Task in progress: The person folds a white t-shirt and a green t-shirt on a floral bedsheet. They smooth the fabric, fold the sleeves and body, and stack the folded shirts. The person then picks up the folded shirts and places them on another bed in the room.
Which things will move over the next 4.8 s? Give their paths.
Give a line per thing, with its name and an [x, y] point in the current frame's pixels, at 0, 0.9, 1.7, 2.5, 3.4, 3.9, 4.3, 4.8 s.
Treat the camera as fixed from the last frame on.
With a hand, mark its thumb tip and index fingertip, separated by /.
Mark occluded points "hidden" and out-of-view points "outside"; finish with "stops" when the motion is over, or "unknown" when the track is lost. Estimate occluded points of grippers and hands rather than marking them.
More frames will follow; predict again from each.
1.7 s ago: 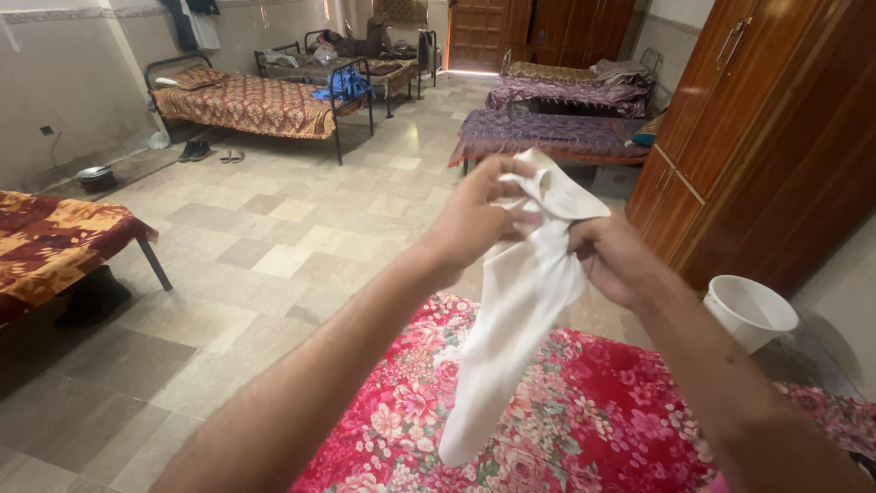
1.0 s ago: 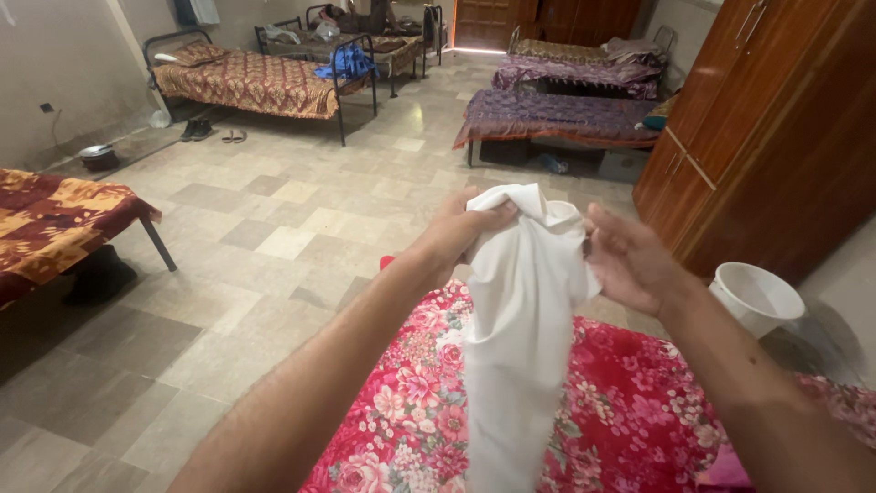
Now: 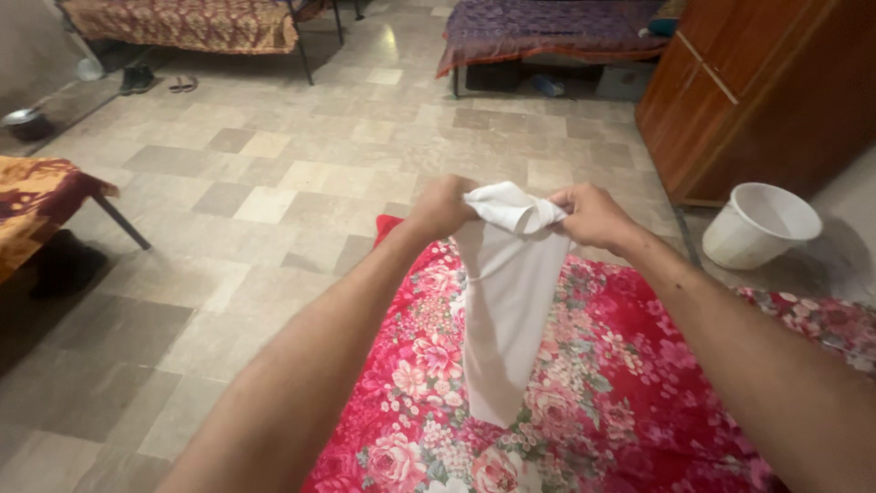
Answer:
white t-shirt: [509, 288] [487, 417] [482, 417] [487, 394] [486, 418] [484, 429] [477, 477] outside
left hand: [483, 212]/[488, 197] [447, 484]/[470, 484] [450, 441]/[445, 435] [495, 342]/[494, 332] [491, 351]/[481, 327] [488, 387]/[490, 373] outside outside
right hand: [546, 226]/[536, 216] [522, 485]/[513, 467] [494, 465]/[501, 464] [500, 327]/[485, 336] [498, 356]/[503, 346] [501, 386]/[501, 366] outside outside

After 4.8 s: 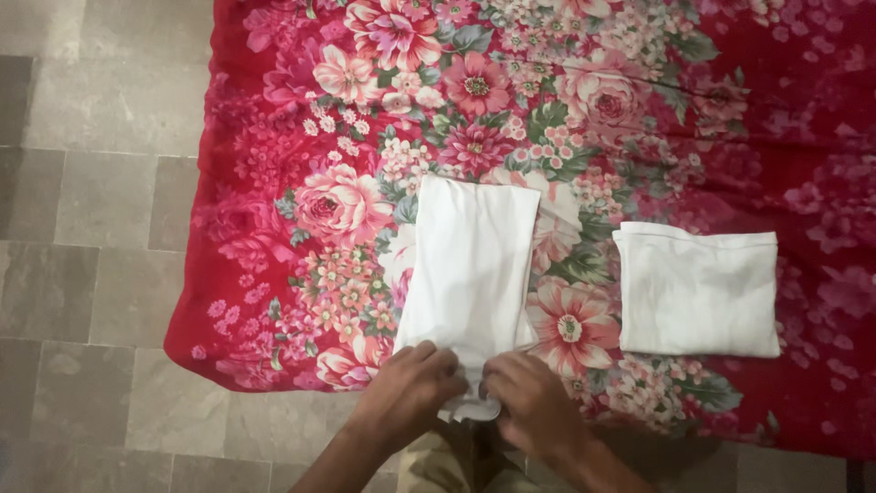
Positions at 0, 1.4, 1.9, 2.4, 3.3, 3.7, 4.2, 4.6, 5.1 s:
white t-shirt: [469, 281] [464, 245] [473, 282] [480, 316] [467, 268] [570, 261] [750, 266] [796, 253] [783, 249]
folded white garment: [698, 292] [698, 292] [698, 292] [698, 292] [698, 292] [698, 292] [698, 292] [790, 275] [802, 266]
left hand: [449, 404]/[458, 393] [469, 195]/[474, 163] [423, 346]/[441, 334] [479, 291]/[482, 245] [446, 288]/[441, 276] [521, 285]/[503, 251] [662, 306]/[620, 272] [682, 281]/[608, 252] [687, 275]/[640, 243]
right hand: [502, 411]/[489, 389] [537, 199]/[539, 192] [515, 364]/[507, 348] [482, 297]/[494, 250] [489, 300]/[495, 273] [575, 294]/[599, 260] [724, 288]/[731, 280] [718, 290]/[721, 271] [719, 294]/[729, 260]

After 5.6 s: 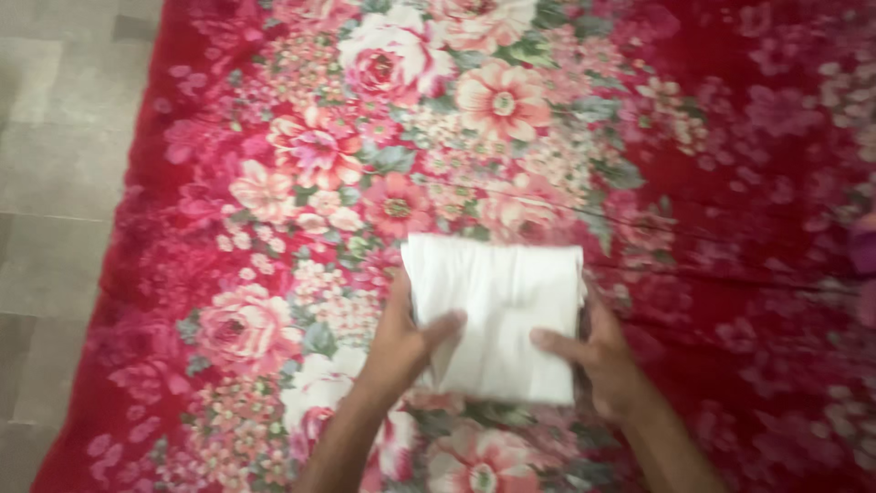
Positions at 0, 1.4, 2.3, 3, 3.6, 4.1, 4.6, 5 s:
white t-shirt: [494, 318] [366, 92] stops
folded white garment: [580, 304] [381, 157] [426, 119] stops
left hand: [460, 315]/[432, 257] [365, 127]/[362, 90] [497, 364]/[482, 340] outside unknown
right hand: [536, 335]/[552, 273] [384, 133]/[410, 91] [571, 382]/[579, 344] outside unknown

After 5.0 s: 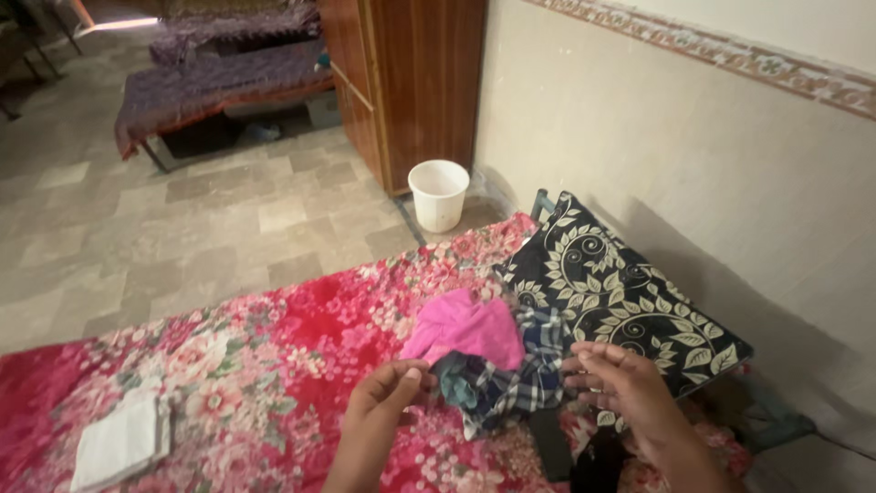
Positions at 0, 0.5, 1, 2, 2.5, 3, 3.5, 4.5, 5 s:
green printed t-shirt: [460, 382] [460, 382] [460, 382] [452, 388] [453, 347] [479, 288] [465, 285] [417, 285] [434, 261]
left hand: [411, 376]/[424, 371] [448, 322]/[459, 324] [460, 335]/[464, 336] [439, 390]/[442, 393] [443, 360]/[446, 360] [491, 290]/[479, 272] [479, 247]/[457, 217] [426, 183]/[406, 148] [391, 307]/[379, 301]
right hand: [587, 350]/[573, 352] [579, 324]/[566, 323] [533, 323]/[526, 328] [465, 416]/[467, 401] [470, 355]/[464, 354] [492, 278]/[483, 270] [479, 182]/[469, 171] [417, 179]/[412, 148] [434, 91]/[434, 82]

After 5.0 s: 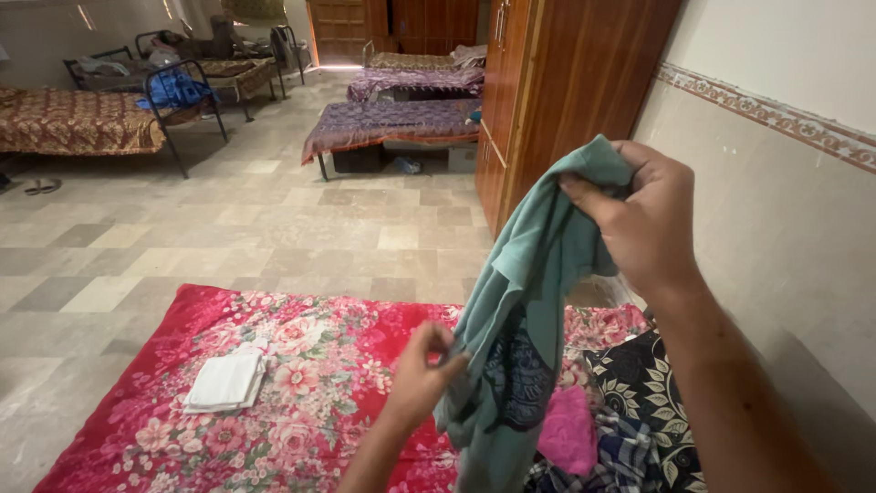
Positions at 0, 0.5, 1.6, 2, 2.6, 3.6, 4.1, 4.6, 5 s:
green printed t-shirt: [520, 329] [541, 337] [434, 370] [433, 392] [384, 411] [183, 430] [255, 369] [253, 409] [276, 485]
left hand: [466, 358]/[456, 348] [453, 321]/[460, 321] [381, 249]/[387, 255] [346, 308]/[342, 287] [266, 336]/[268, 320] [65, 392]/[85, 392] [201, 265]/[208, 262] [134, 380]/[143, 365] outside
right hand: [565, 177]/[568, 170] [605, 208]/[611, 196] [490, 337]/[482, 330] [523, 350]/[496, 324] [478, 312]/[466, 301] [332, 420]/[347, 406] [367, 282]/[369, 276] [339, 434]/[336, 431] outside

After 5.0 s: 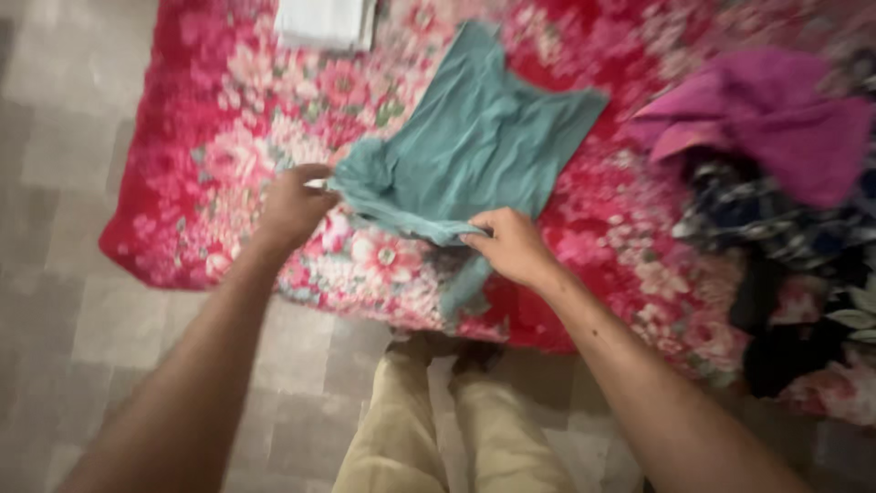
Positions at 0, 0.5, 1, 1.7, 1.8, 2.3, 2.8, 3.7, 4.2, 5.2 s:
green printed t-shirt: [465, 157] [435, 153] [410, 148] [419, 146] [423, 145] [411, 133] [429, 140] [396, 137] [400, 111] outside
left hand: [335, 197]/[328, 171] [387, 243]/[390, 237] [373, 225]/[368, 182] [385, 201]/[387, 195] [385, 218]/[385, 206] [362, 143]/[389, 152] [363, 158]/[382, 171] [284, 86]/[279, 72] [264, 31]/[274, 24] outside
right hand: [466, 237]/[470, 238] [404, 242]/[404, 231] [364, 209]/[358, 203] [405, 191]/[411, 201] [421, 193]/[432, 201] [406, 151]/[415, 131] [436, 190]/[435, 181] [534, 158]/[525, 161] [547, 141]/[556, 149] unknown

